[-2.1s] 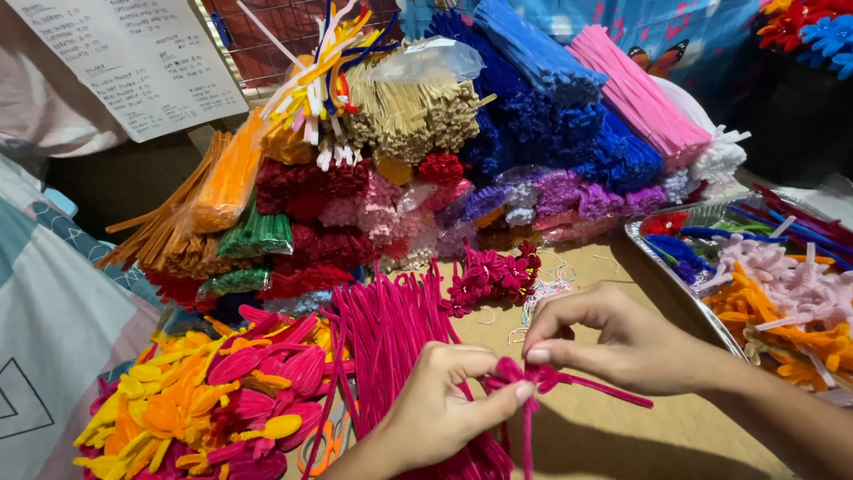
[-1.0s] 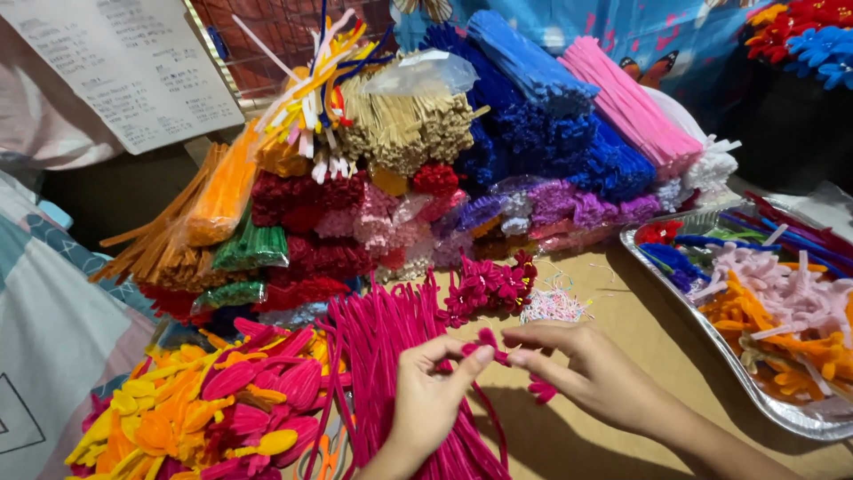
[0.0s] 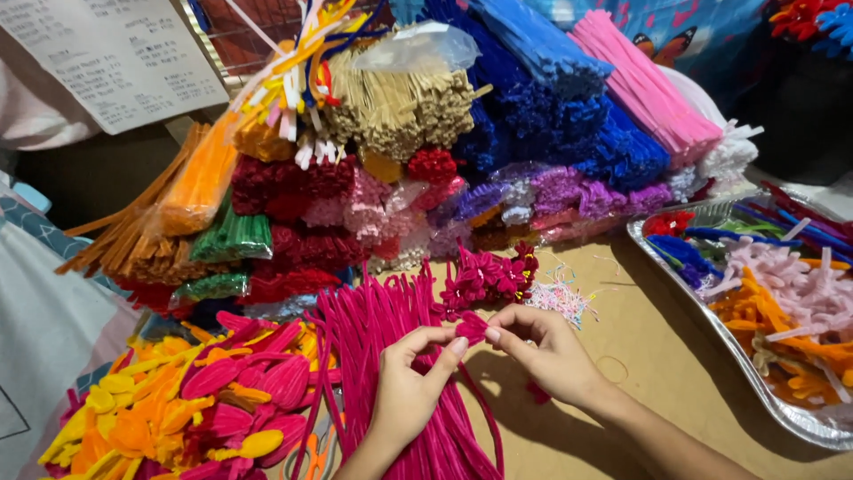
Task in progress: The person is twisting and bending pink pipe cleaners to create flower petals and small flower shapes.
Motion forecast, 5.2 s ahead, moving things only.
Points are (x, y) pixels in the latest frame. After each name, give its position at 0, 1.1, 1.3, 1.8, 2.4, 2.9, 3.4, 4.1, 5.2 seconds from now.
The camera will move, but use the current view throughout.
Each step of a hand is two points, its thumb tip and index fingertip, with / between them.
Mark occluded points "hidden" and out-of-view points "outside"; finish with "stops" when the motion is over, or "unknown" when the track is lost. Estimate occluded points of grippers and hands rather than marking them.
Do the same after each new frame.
magenta pipe cleaner petal piece: (472, 329) (492, 393) stops
tangled clump of pastel flower stamens: (560, 300) (535, 316) (557, 296) (557, 296) (557, 296) (531, 320) (555, 297) (555, 297) (497, 333)
left hand: (461, 341)/(465, 334) (473, 313)/(481, 302) (484, 302)/(490, 291) (470, 313)/(478, 305) (508, 333)/(508, 318) (489, 324)/(480, 292) (492, 318)/(494, 312) (492, 319)/(491, 313) (497, 322)/(501, 323)
right hand: (487, 332)/(485, 339) (547, 317)/(531, 317) (507, 341)/(501, 329) (513, 344)/(514, 342) (498, 322)/(494, 327) (522, 294)/(519, 292) (510, 336)/(511, 336) (511, 340)/(516, 332) (504, 317)/(498, 306)

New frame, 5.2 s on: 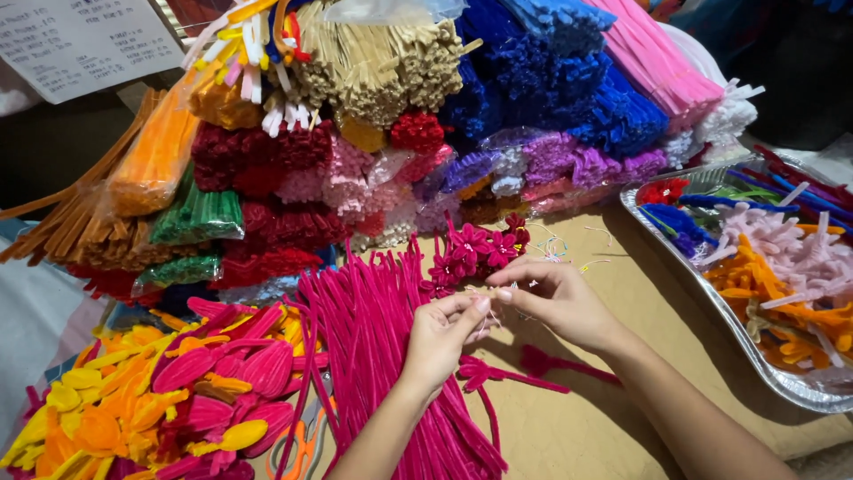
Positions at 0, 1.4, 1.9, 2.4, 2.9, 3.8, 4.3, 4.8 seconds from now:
tangled clump of pastel flower stamens: (490, 312) (546, 271) stops
small sprig of pink stamens: (485, 301) (490, 320) (470, 294) (468, 297) (474, 310) (469, 285) (468, 290) (455, 289)
left hand: (489, 300)/(493, 301) (495, 316)/(509, 322) (477, 292)/(487, 289) (465, 285)/(471, 277) (469, 294)/(477, 281) (462, 295)/(471, 282) (472, 297)/(477, 288) (454, 294)/(460, 293)
right hand: (497, 295)/(490, 284) (490, 302)/(485, 305) (472, 310)/(468, 316) (476, 321)/(470, 324) (486, 316)/(477, 301) (482, 294)/(476, 291) (481, 298)/(485, 298) (460, 305)/(472, 296)

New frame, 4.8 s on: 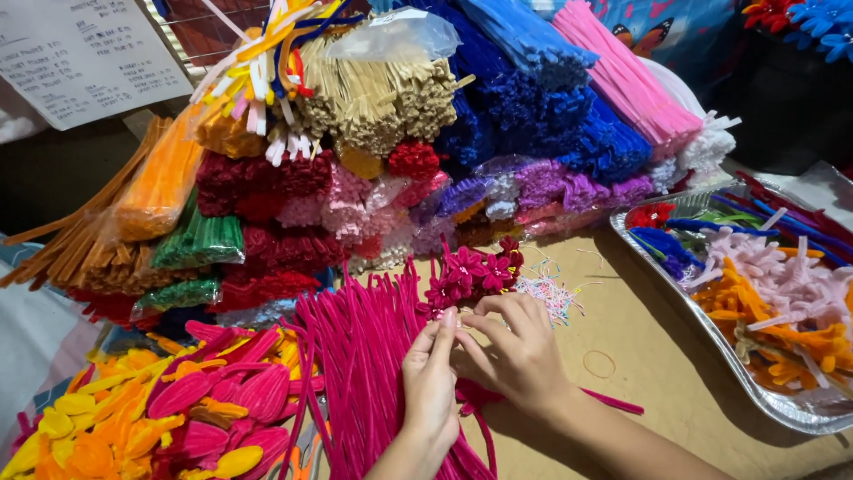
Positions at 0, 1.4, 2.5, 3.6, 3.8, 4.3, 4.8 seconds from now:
magenta pipe cleaner petal piece: (469, 395) (467, 342) (473, 341) (483, 345) (478, 341) (451, 320) (462, 336)
magenta pipe cleaner petal piece: (610, 401) (610, 401) (610, 401) (610, 401) (610, 401) (547, 358) (495, 340)
left hand: (451, 319)/(457, 318) (481, 345)/(481, 329) (490, 349)/(486, 340) (485, 355)/(485, 342) (483, 348)/(481, 337) (456, 321)/(451, 311) (478, 341)/(478, 330)
right hand: (457, 330)/(469, 321) (495, 339)/(492, 335) (497, 358)/(499, 351) (531, 332)/(524, 338) (523, 324)/(513, 310) (548, 367)/(568, 373) (504, 349)/(494, 343)

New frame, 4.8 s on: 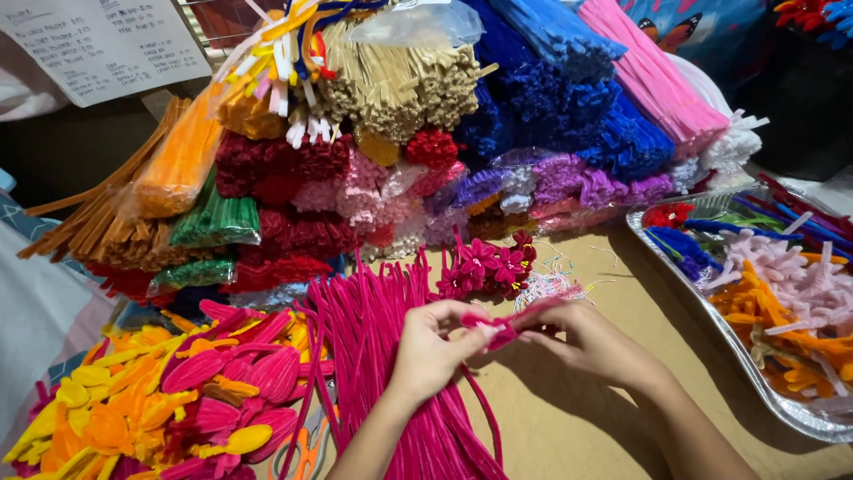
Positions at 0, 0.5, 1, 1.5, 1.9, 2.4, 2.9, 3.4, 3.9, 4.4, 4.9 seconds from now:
magenta pipe cleaner petal piece: (480, 323) (474, 308) (482, 315) (490, 333) (496, 329) (493, 324) (491, 326) (489, 326) (498, 333) (500, 336) (533, 361)
magenta pipe cleaner petal piece: (508, 331) (488, 320) (504, 317) (499, 357) (508, 350) (506, 348) (505, 358) (512, 338) (524, 351) (522, 365) (548, 377)
left hand: (492, 331)/(491, 320) (474, 312)/(471, 300) (490, 324)/(484, 305) (508, 350)/(497, 315) (506, 342)/(499, 315) (504, 332)/(501, 320) (506, 337)/(503, 336) (503, 337)/(502, 336) (508, 341)/(511, 340) (514, 345)/(515, 346) (532, 379)/(526, 355)
right hand: (516, 340)/(506, 334) (490, 340)/(492, 337) (504, 329)/(501, 326) (511, 348)/(514, 351) (515, 336)/(517, 338) (513, 338)/(511, 331) (526, 341)/(514, 333) (538, 345)/(529, 315) (626, 336)/(625, 289) (602, 334)/(595, 323) (559, 354)/(547, 342)

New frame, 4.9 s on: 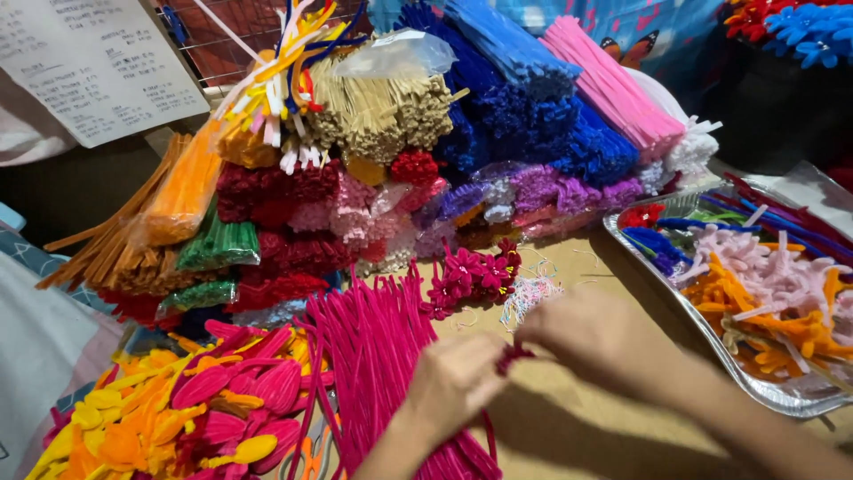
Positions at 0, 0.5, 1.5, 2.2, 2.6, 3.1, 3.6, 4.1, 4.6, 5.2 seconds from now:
magenta pipe cleaner petal piece: (509, 355) (501, 345) (493, 334) (500, 349) (502, 348) (496, 346) (484, 334) (490, 340) (488, 334) (484, 336)
magenta pipe cleaner petal piece: (509, 360) (501, 350) (496, 339) (500, 354) (502, 354) (494, 354) (488, 353) stops
left hand: (511, 373)/(504, 350) (497, 353)/(498, 342) (493, 341)/(490, 330) (507, 363)/(498, 344) (502, 359)/(504, 345) (503, 353)/(503, 352) (496, 341)/(498, 341) (500, 348)/(501, 350) (497, 342)/(498, 346) (496, 346)/(500, 355)
right hand: (529, 345)/(518, 335) (553, 334)/(533, 328) (540, 361)/(527, 340) (536, 344)/(527, 336) (521, 326)/(511, 333) (523, 350)/(526, 357) (546, 359)/(520, 335) (526, 345)/(515, 343) (528, 348)/(522, 329) (537, 360)/(521, 335)

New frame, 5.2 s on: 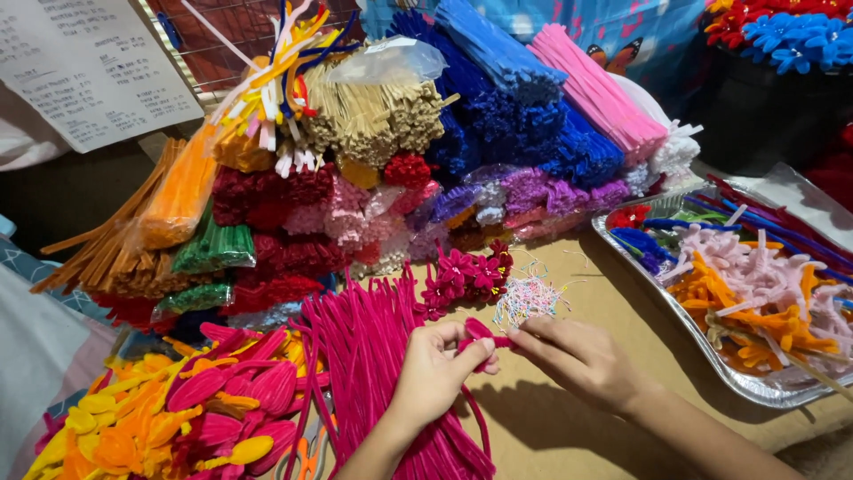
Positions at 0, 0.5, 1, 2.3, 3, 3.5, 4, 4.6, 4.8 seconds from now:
magenta pipe cleaner petal piece: (480, 332) (482, 338) (476, 338) (480, 335) (485, 338) (510, 387) (513, 376) (478, 339) (491, 331)
magenta pipe cleaner petal piece: (482, 347) (481, 349) (488, 360) (492, 352) (494, 353) (517, 402) (519, 395) (486, 355) (499, 346)
small sprig of pink stamens: hidden hidden hidden (486, 343) (489, 344) (515, 388) (499, 368) (481, 345) (495, 334)
left hand: (492, 342)/(496, 350) (489, 348)/(482, 355) (486, 350)/(478, 342) (480, 349)/(473, 345) (467, 345)/(467, 345) (505, 392)/(508, 388) (505, 381)/(497, 378) (474, 352)/(475, 331) (465, 353)/(482, 327)
right hand: (532, 354)/(516, 330) (509, 355)/(510, 357) (492, 344)/(482, 345) (520, 353)/(515, 347) (513, 352)/(511, 355) (532, 358)/(519, 348) (498, 348)/(524, 359) (490, 349)/(477, 333) (499, 341)/(489, 329)

